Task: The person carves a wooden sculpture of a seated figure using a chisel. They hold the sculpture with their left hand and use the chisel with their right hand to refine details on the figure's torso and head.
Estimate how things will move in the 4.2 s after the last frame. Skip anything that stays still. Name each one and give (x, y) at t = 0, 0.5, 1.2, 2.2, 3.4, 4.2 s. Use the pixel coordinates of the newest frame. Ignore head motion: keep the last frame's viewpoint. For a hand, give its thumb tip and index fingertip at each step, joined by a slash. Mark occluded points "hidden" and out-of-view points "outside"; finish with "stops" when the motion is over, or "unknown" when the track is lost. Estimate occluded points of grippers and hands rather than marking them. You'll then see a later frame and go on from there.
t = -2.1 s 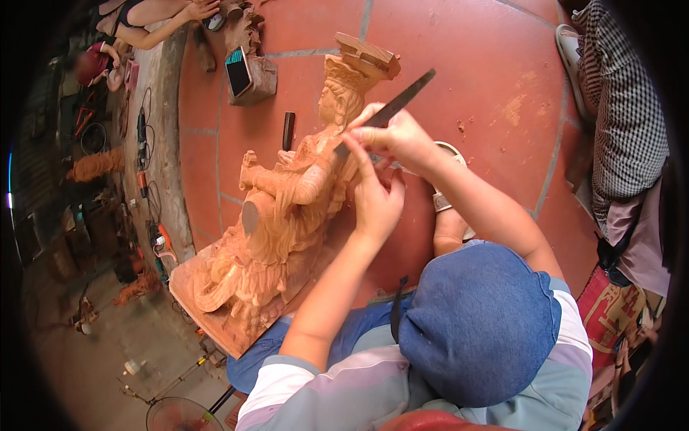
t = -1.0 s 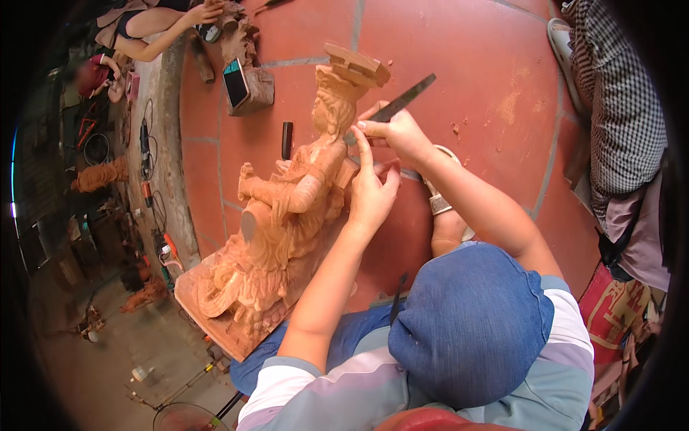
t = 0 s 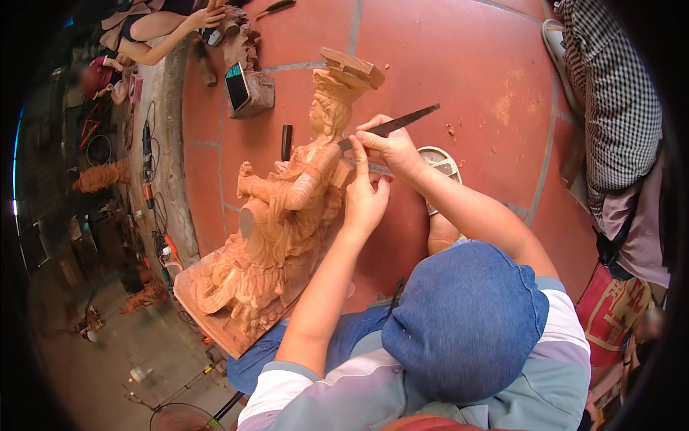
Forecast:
long flat dark steel chisel: (389, 126) (376, 140) (374, 143) (355, 113) (351, 101) (363, 102)
left hand: (379, 181)/(342, 143) (379, 185)/(328, 158) (379, 188)/(335, 155) (386, 174)/(325, 151) (385, 163)/(320, 139) (387, 168)/(332, 142)
right hand: (357, 137)/(358, 134) (342, 152)/(345, 149) (346, 151)/(350, 147) (330, 142)/(336, 139) (325, 135)/(330, 133) (334, 134)/(340, 133)

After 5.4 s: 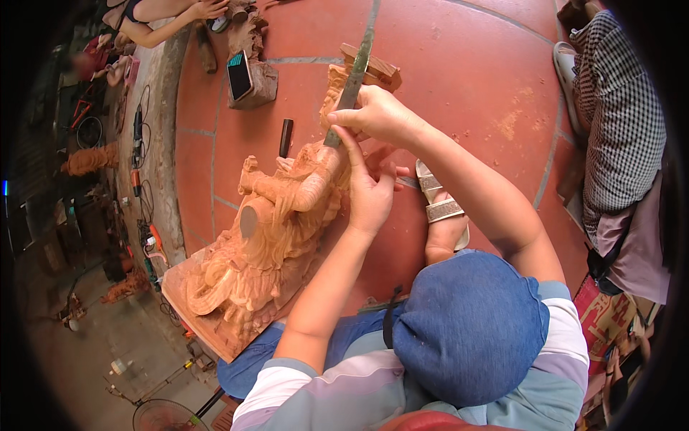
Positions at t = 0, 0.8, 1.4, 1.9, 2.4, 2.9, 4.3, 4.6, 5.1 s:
long flat dark steel chisel: (350, 91) (351, 100) (388, 165) (391, 147) (384, 164) (385, 147) (388, 142) (382, 151) (402, 140)
left hand: (392, 160)/(334, 129) (389, 178)/(331, 139) (383, 205)/(344, 179) (382, 198)/(349, 160) (378, 195)/(335, 168) (376, 190)/(342, 151) (379, 187)/(343, 149) (382, 188)/(342, 152) (384, 188)/(354, 142)
right hand: (330, 118)/(337, 121) (330, 126)/(336, 122) (359, 173)/(353, 165) (362, 153)/(359, 149) (354, 168)/(351, 166) (359, 154)/(355, 148) (360, 150)/(358, 144) (360, 155)/(357, 148) (373, 145)/(370, 140)

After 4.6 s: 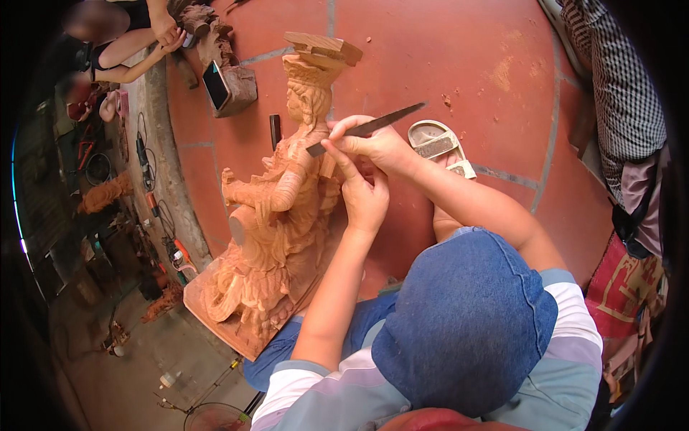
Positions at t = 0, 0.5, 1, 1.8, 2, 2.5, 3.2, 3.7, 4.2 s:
long flat dark steel chisel: (366, 128) (387, 112) (364, 127) (371, 124) (369, 124) (386, 119) (381, 104) (391, 152) (411, 159)
left hand: (376, 166)/(323, 137) (380, 165)/(336, 124) (377, 165)/(317, 143) (380, 174)/(322, 146) (379, 172)/(321, 146) (386, 166)/(338, 131) (376, 155)/(343, 123) (351, 138)/(361, 135) (348, 141)/(361, 130)
right hand: (342, 137)/(339, 130) (356, 122)/(353, 117) (337, 140)/(331, 133) (340, 140)/(336, 133) (338, 141)/(334, 135) (356, 132)/(353, 124) (354, 119)/(352, 119) (382, 170)/(375, 165) (398, 165)/(389, 158)

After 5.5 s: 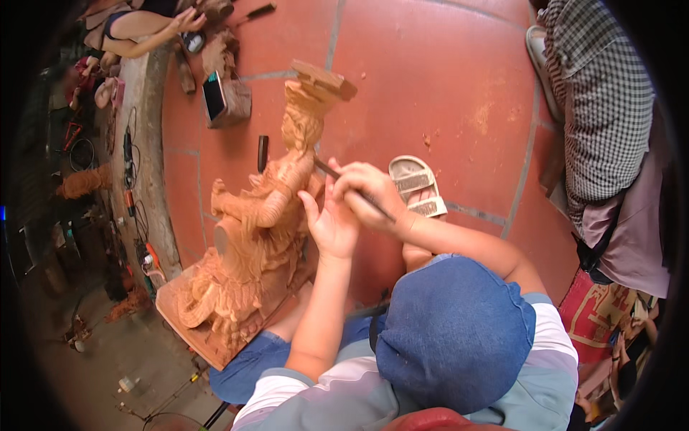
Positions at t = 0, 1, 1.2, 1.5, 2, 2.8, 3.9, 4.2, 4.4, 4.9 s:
long flat dark steel chisel: (354, 191) (363, 203) (359, 205) (344, 199) (341, 227) (356, 206) (342, 218) (346, 215) (344, 206) (350, 203)
left hand: (296, 193)/(325, 166) (302, 182)/(327, 168) (280, 206)/(326, 173) (281, 200)/(328, 169) (290, 199)/(315, 189) (294, 197)/(311, 182) (289, 199)/(306, 183) (288, 197)/(312, 175) (291, 195)/(313, 182) (289, 200)/(317, 177)
right hand: (347, 193)/(341, 194) (345, 196)/(333, 192) (348, 195)/(339, 192) (337, 197)/(326, 192) (332, 226)/(324, 232) (346, 214)/(336, 215) (335, 222)/(331, 225) (336, 214)/(332, 219) (337, 211)/(334, 214) (334, 208)/(335, 210)

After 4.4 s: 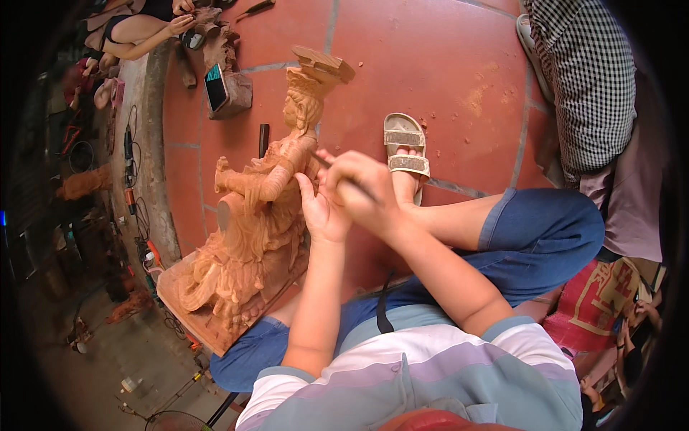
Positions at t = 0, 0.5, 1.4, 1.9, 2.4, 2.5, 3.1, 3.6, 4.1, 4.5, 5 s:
long flat dark steel chisel: (346, 179) (352, 175) (358, 143) (352, 152) (343, 158) (344, 166) (345, 162) (344, 156) (334, 162) (327, 175) (350, 154)
left hand: (293, 173)/(315, 159) (291, 179)/(319, 154) (291, 175)/(323, 147) (290, 176)/(314, 163) (294, 174)/(315, 162) (293, 177)/(315, 163) (288, 178)/(314, 160) (288, 174)/(314, 153) (290, 176)/(309, 162) (289, 178)/(305, 161) (295, 176)/(316, 163)
right hand: (339, 185)/(336, 187) (336, 181)/(337, 182) (345, 144)/(337, 135) (333, 150)/(325, 141) (334, 155)/(328, 147) (331, 162)/(324, 154) (331, 158)/(327, 148) (332, 153)/(326, 143) (327, 155)/(322, 147) (320, 167)/(317, 156) (329, 158)/(328, 148)

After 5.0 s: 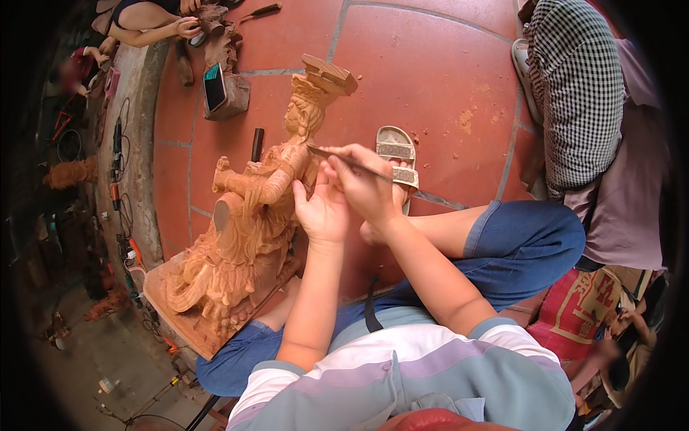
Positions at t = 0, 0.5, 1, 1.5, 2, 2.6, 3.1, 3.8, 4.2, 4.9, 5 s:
long flat dark steel chisel: (350, 163) (358, 176) (339, 203) (350, 194) (334, 216) (346, 194) (329, 217) (332, 197) (351, 159) (316, 157) (316, 169)
left hand: (291, 180)/(314, 169) (290, 179)/(317, 165) (288, 182)/(311, 172) (293, 177)/(313, 169) (286, 185)/(303, 173) (291, 180)/(314, 158) (305, 196)/(308, 201) (301, 208)/(307, 196) (313, 221)/(254, 208) (343, 195)/(281, 168) (331, 194)/(264, 179)
right hand: (329, 165)/(329, 155) (328, 170)/(327, 161) (326, 188)/(326, 180) (334, 197)/(330, 198) (327, 213)/(324, 213) (331, 194)/(331, 192) (323, 225)/(324, 227) (324, 199)/(314, 179) (316, 154)/(308, 140) (282, 175)/(284, 174) (276, 187)/(277, 189)

